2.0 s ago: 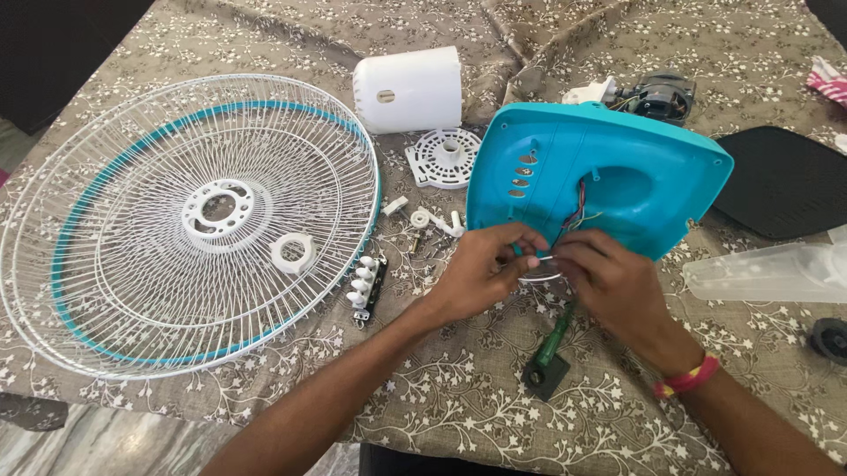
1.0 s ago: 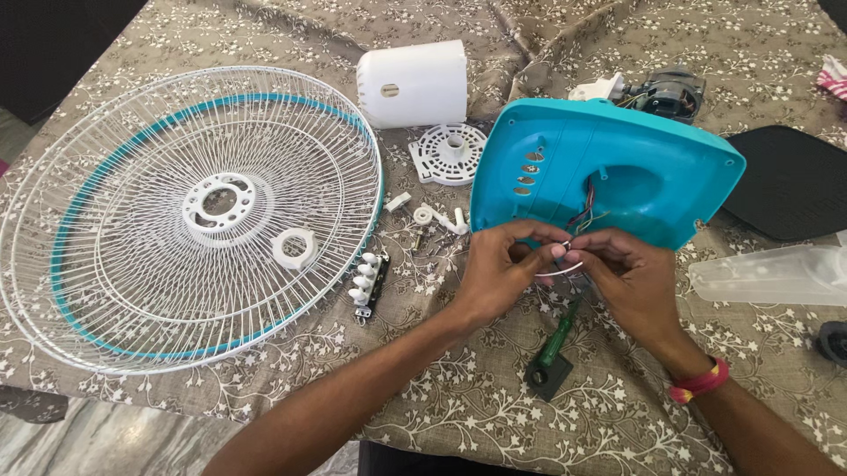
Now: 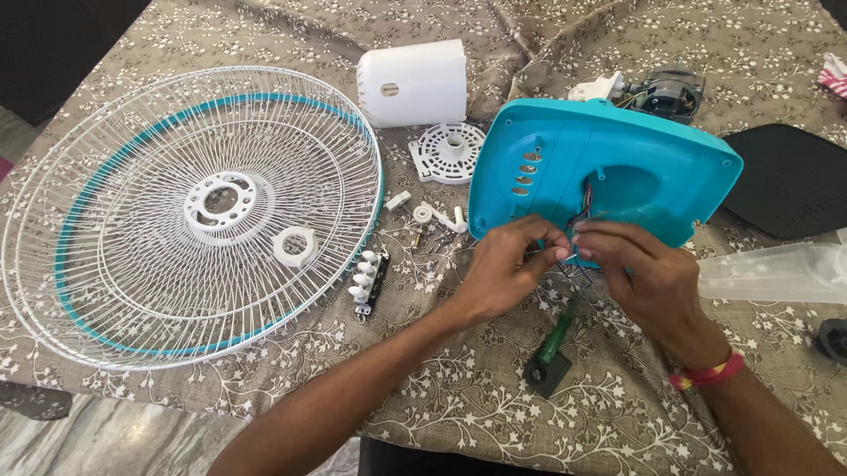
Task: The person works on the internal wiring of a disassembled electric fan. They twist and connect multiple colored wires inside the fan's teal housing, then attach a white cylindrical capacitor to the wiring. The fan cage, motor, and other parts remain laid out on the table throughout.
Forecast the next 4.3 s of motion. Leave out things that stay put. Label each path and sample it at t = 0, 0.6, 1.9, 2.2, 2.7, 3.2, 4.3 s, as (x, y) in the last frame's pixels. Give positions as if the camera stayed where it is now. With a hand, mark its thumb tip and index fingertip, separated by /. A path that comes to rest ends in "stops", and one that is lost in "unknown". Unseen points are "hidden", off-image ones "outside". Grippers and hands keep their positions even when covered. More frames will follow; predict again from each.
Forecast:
left hand: (566, 254)/(566, 249) (563, 260)/(562, 252) (551, 284)/(567, 270) (554, 274)/(565, 267) (564, 271)/(568, 263) (567, 267)/(566, 255) (566, 265)/(566, 254)
right hand: (594, 246)/(584, 240) (591, 263)/(580, 254) (591, 265)/(588, 279) (587, 263)/(578, 273) (591, 266)/(588, 260) (586, 268)/(587, 253) (582, 265)/(582, 250)

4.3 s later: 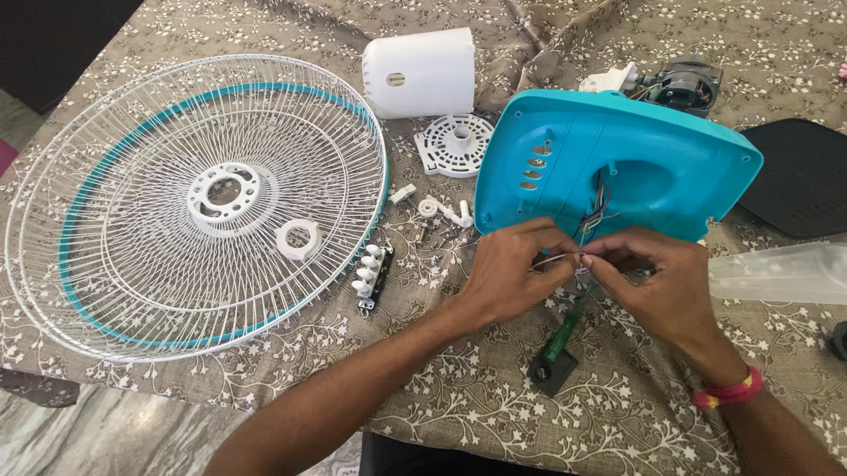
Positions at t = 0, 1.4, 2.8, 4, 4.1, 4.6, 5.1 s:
left hand: (573, 262)/(573, 251) (577, 257)/(571, 250) (579, 259)/(573, 248) (579, 251)/(578, 253) (580, 251)/(579, 252) (591, 258)/(586, 249) (579, 252)/(579, 254)
right hand: (589, 262)/(590, 247) (592, 251)/(584, 252) (586, 257)/(576, 259) (586, 262)/(582, 254) (587, 260)/(584, 252) (593, 264)/(589, 263) (592, 268)/(594, 265)

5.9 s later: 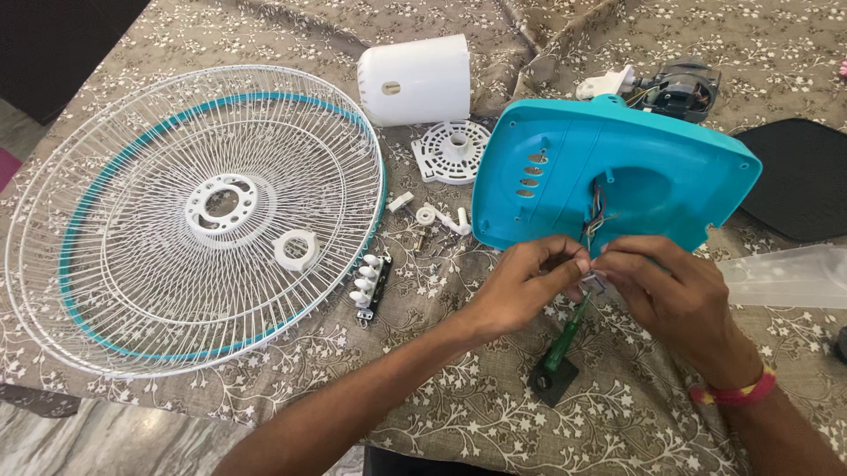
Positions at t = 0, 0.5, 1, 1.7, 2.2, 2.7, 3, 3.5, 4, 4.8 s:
bundle of colored fan wires: (593, 227) (591, 227) (592, 227) (593, 226) (594, 226) (592, 227) (592, 227) (597, 221) (602, 218) (602, 209)
left hand: (587, 264)/(591, 272) (584, 271)/(577, 252) (590, 278)/(583, 251) (587, 273)/(584, 261) (591, 270)/(588, 270) (579, 262)/(586, 268) (581, 260)/(588, 263) (586, 264)/(596, 238) (605, 267)/(610, 268) (607, 260)/(606, 249)
right hand: (601, 275)/(603, 263) (595, 268)/(596, 255) (598, 273)/(599, 270) (604, 272)/(602, 259) (600, 264)/(602, 253) (592, 269)/(595, 250) (595, 268)/(599, 256) (601, 267)/(612, 259) (618, 265)/(631, 259) (624, 257)/(633, 250)

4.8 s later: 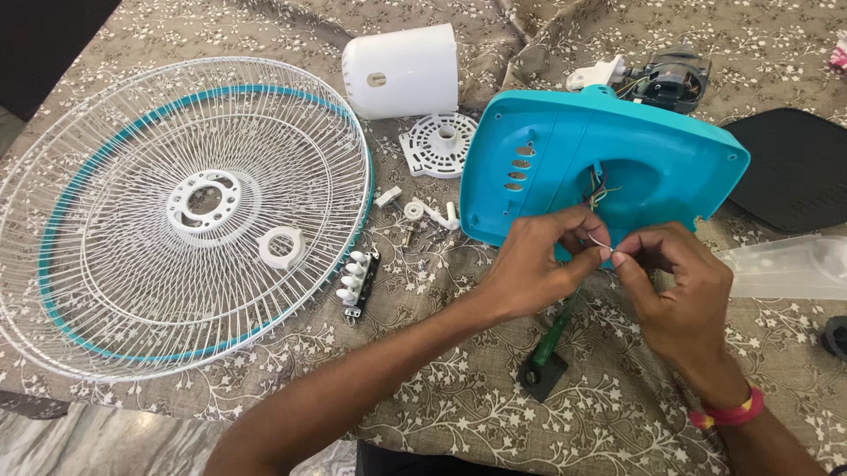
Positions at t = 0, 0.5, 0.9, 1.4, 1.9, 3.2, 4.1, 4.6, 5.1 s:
left hand: (600, 258)/(598, 246) (603, 258)/(599, 245) (577, 260)/(598, 251) (590, 261)/(593, 252) (593, 262)/(593, 252) (585, 254)/(593, 249) (578, 256)/(592, 249) (578, 258)/(590, 251) (589, 259)/(591, 246)
right hand: (617, 253)/(626, 247) (618, 250)/(624, 249) (611, 259)/(596, 269) (616, 258)/(622, 251) (616, 266)/(615, 256) (619, 252)/(607, 269) (609, 263)/(608, 256) (615, 263)/(624, 244) (609, 260)/(615, 255)

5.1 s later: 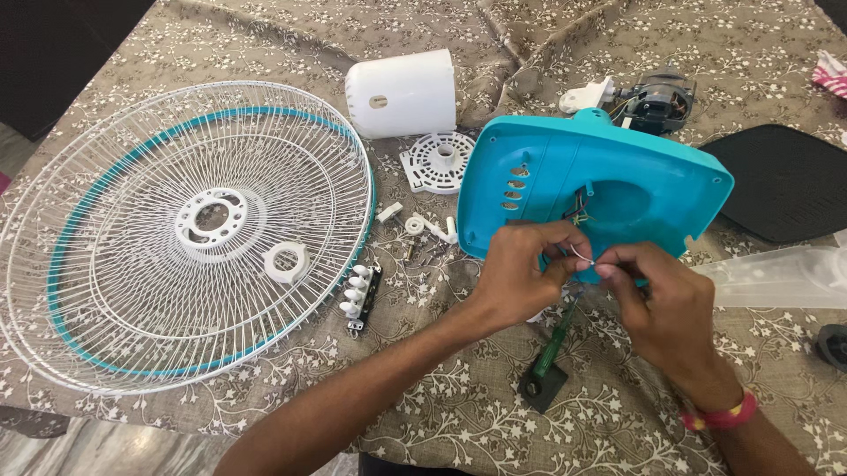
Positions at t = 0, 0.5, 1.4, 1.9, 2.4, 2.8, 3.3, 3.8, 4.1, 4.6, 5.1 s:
white cylindrical capacitor: hidden hidden hidden hidden hidden (542, 285) (529, 276) (516, 280) stops
left hand: (583, 266)/(584, 253) (579, 267)/(587, 255) (576, 265)/(588, 258) (586, 265)/(585, 252) (586, 262)/(591, 251) (570, 242)/(579, 219) (559, 236)/(568, 217) (549, 236)/(544, 234) (549, 223)/(550, 223) (564, 242)/(574, 233) (558, 240)/(556, 231)
right hand: (602, 267)/(608, 261) (614, 265)/(613, 262) (607, 265)/(594, 278) (599, 270)/(612, 260) (615, 259)/(601, 264) (588, 282)/(586, 258) (574, 285)/(577, 255) (588, 284)/(582, 276) (603, 272)/(583, 255) (589, 249)/(600, 229) (577, 248)/(583, 238)

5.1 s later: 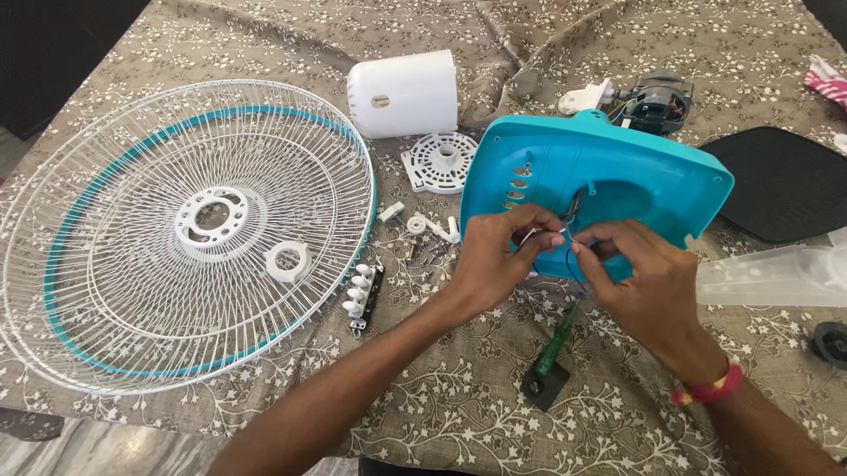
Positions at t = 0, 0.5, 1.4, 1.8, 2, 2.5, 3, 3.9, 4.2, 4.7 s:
left hand: (559, 241)/(557, 231) (565, 247)/(570, 238) (562, 241)/(564, 234) (565, 246)/(566, 238) (560, 249)/(565, 240) (563, 255)/(564, 245) (548, 250)/(562, 239) (573, 244)/(581, 238) (564, 244)/(575, 233) (558, 264)/(559, 256)

